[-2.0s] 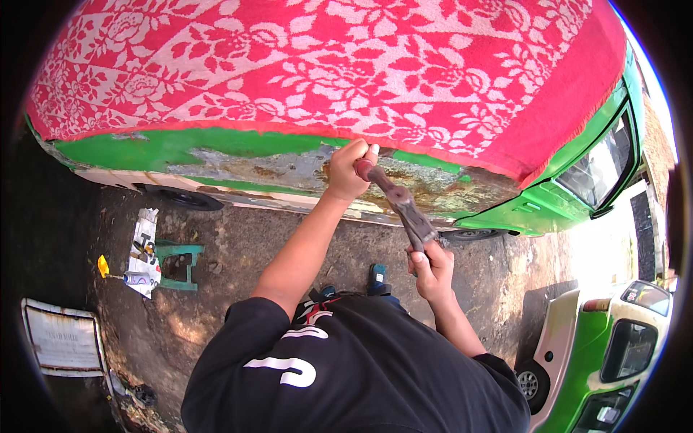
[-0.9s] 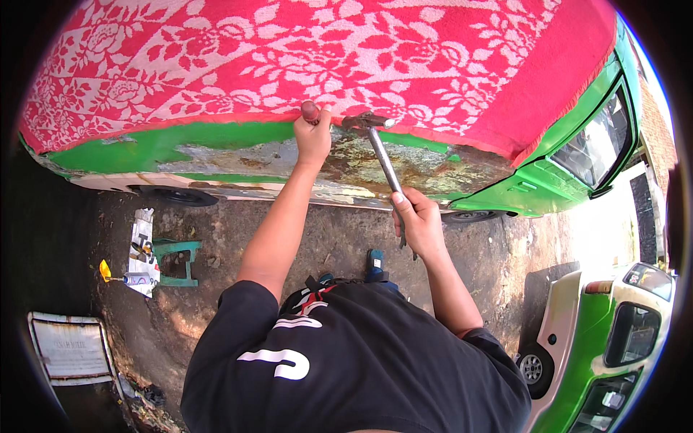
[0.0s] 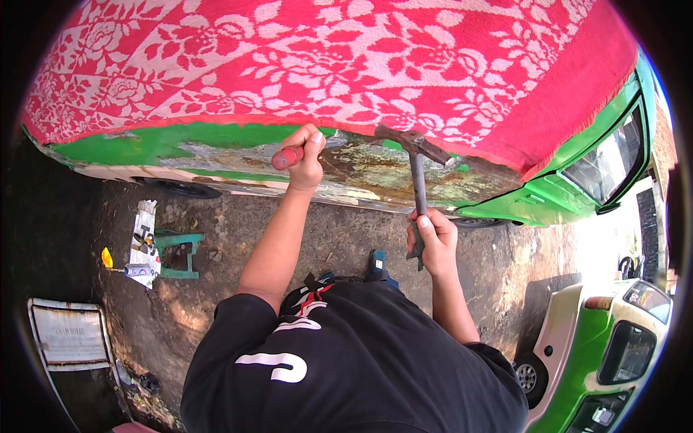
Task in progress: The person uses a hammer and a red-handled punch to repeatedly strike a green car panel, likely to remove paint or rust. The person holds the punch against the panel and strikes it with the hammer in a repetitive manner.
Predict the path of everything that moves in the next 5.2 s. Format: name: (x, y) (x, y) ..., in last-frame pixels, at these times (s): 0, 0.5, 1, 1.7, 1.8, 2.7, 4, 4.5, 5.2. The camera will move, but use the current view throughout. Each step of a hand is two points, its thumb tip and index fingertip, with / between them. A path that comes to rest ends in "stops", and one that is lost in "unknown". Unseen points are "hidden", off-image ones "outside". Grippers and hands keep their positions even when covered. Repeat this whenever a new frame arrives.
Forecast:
metal hammer: (417, 168) (417, 165) (412, 166) (414, 156) (411, 150) (367, 164) (412, 160) (398, 234) (405, 269)
red-handled punch: (291, 156) (292, 153) (304, 144) (305, 133) (303, 135) (321, 122) (307, 149) (348, 189) (355, 181)
left hand: (317, 133)/(312, 151) (318, 132)/(314, 148) (331, 123)/(321, 142) (332, 116)/(323, 137) (328, 115)/(320, 135) (346, 111)/(340, 131) (335, 128)/(321, 145) (369, 165)/(347, 173) (370, 152)/(349, 163)
right hand: (418, 218)/(408, 220) (419, 215)/(408, 217) (416, 219)/(408, 220) (426, 214)/(418, 214) (424, 211)/(416, 212) (402, 210)/(399, 209) (424, 219)/(413, 218) (408, 263)/(410, 255) (395, 278)/(402, 269)

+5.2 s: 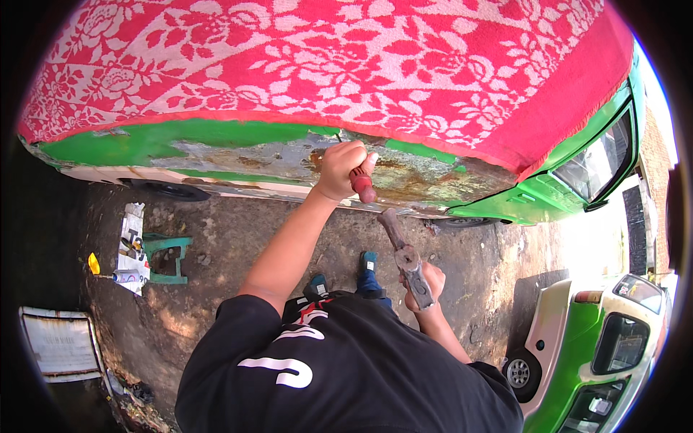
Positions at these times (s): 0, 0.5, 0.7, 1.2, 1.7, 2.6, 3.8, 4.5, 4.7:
metal hammer: (410, 266) (407, 218) (446, 259) (427, 210) (422, 186) (456, 207) (483, 186) (458, 192) (470, 197)
red-handled punch: (360, 180) (369, 164) (370, 165) (369, 150) (368, 145) (370, 146) (371, 128) (360, 155) (363, 194)
left hand: (375, 151)/(354, 162) (382, 142)/(359, 156) (381, 139)/(359, 152) (384, 135)/(362, 144) (381, 130)/(362, 142) (382, 134)/(366, 141) (381, 118)/(363, 129) (372, 143)/(355, 152) (376, 172)/(356, 180)
right hand: (402, 276)/(406, 267) (399, 258)/(401, 255) (416, 265)/(408, 263) (418, 254)/(414, 259) (418, 239)/(414, 250) (430, 252)/(419, 257) (449, 230)/(433, 242) (435, 241)/(420, 250) (447, 246)/(427, 252)

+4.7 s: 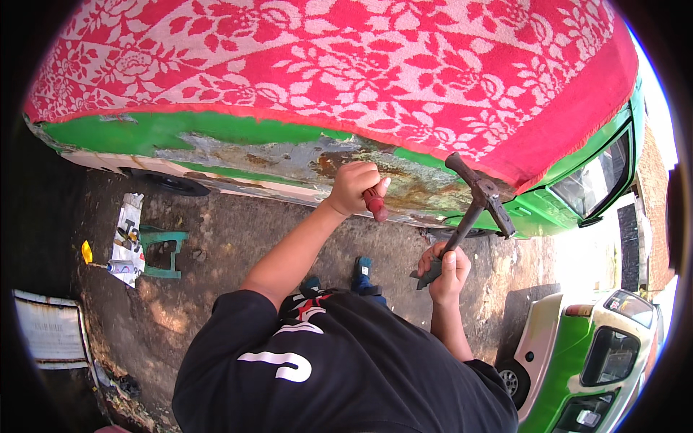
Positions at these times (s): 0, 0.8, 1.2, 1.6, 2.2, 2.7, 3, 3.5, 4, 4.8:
metal hammer: (475, 208) (471, 215) (438, 220) (375, 239) (426, 250) (417, 226) (418, 223) (435, 209) (473, 207) (493, 228)
red-handled punch: (372, 199) (358, 196) (359, 196) (361, 175) (369, 175) (379, 173) (384, 163) (391, 163) (404, 165) (410, 162)
left hand: (386, 179)/(367, 185) (382, 181)/(360, 182) (379, 169)/(358, 177) (378, 151)/(359, 163) (384, 149)/(363, 161) (389, 149)/(369, 160) (395, 148)/(378, 156) (398, 146)/(380, 155) (405, 152)/(393, 156) (405, 153)/(400, 152)
right hand: (452, 252)/(432, 258) (450, 258)/(434, 264) (429, 263)/(421, 271) (395, 272)/(402, 271) (409, 267)/(409, 269) (417, 268)/(409, 277) (416, 259)/(413, 267) (426, 252)/(416, 261) (455, 246)/(435, 255) (463, 256)/(443, 259)

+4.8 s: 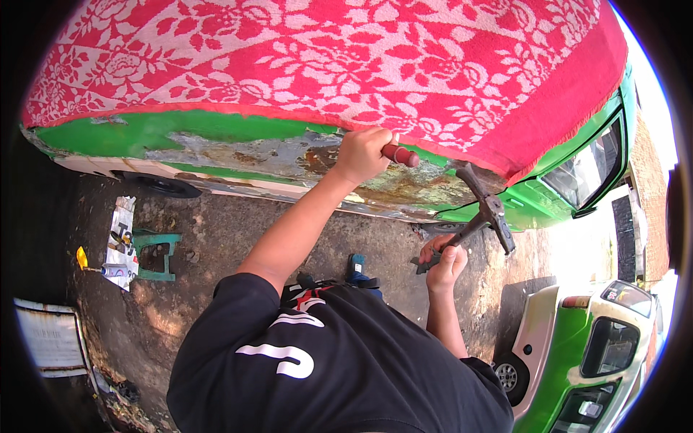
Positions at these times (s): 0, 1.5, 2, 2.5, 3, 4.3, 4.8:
metal hammer: (483, 218) (465, 214) (461, 190) (455, 182) (422, 176) (444, 188) (456, 214)
red-handled punch: (396, 154) (382, 176) (393, 154) (388, 149) (365, 137) (370, 180) (384, 163)
left hand: (391, 145)/(386, 144) (391, 165)/(372, 168) (394, 148)/(382, 149) (388, 142)/(378, 144) (372, 137)/(362, 143) (381, 168)/(364, 171) (389, 156)/(376, 156)
right hand: (453, 246)/(432, 251) (446, 250)/(428, 262) (451, 230)/(437, 244) (449, 220)/(435, 234) (438, 219)/(430, 236) (438, 227)/(422, 241) (439, 239)/(422, 250)

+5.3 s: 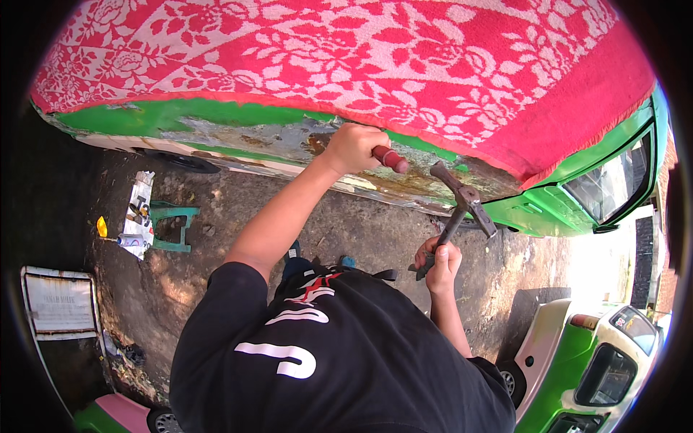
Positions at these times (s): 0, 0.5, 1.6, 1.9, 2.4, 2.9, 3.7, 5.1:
metal hammer: (460, 211) (459, 197) (444, 202) (447, 201) (439, 189) (479, 206) (456, 200) (440, 203)
red-handled punch: (386, 156) (382, 161) (382, 145) (384, 150) (389, 145) (387, 148) (371, 167) (336, 182)
left hand: (382, 153)/(382, 147) (387, 157)/(378, 154) (379, 146)/(382, 140) (383, 149)/(382, 143) (385, 146)/(384, 141) (383, 147)/(382, 141) (379, 155)/(363, 158) (360, 159)/(338, 166)

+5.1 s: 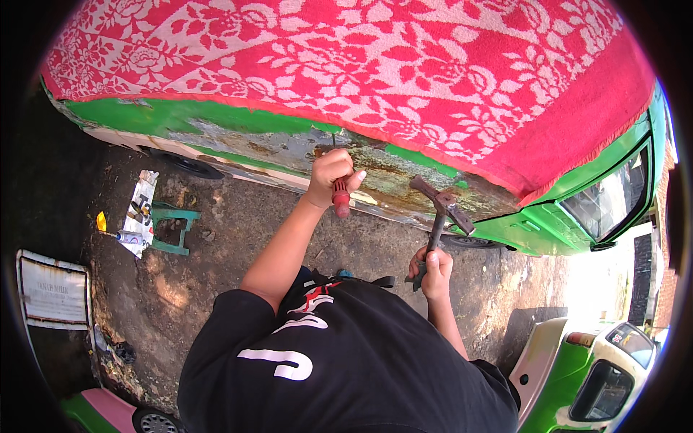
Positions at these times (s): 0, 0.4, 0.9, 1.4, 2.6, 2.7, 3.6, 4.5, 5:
metal hammer: (440, 216) (440, 218) (440, 219) (439, 217) (392, 243) (355, 223) (382, 222) (431, 213) (388, 207)
red-handled punch: (340, 192) (322, 184) (319, 185) (320, 186) (328, 166) (331, 166) (312, 166) (301, 178) (313, 173)
left hand: (364, 171)/(343, 177) (349, 160)/(330, 170) (345, 161)/(329, 170) (344, 163)/(328, 172) (349, 141)/(334, 153) (351, 141)/(336, 153) (333, 147)/(319, 158) (329, 161)/(313, 164) (338, 156)/(323, 162)
right hand: (431, 252)/(418, 262) (432, 253)/(417, 264) (434, 254)/(419, 266) (432, 252)/(419, 263) (394, 256)/(402, 257) (386, 258)/(399, 256) (391, 252)/(395, 251) (426, 247)/(414, 258) (397, 250)/(399, 257)

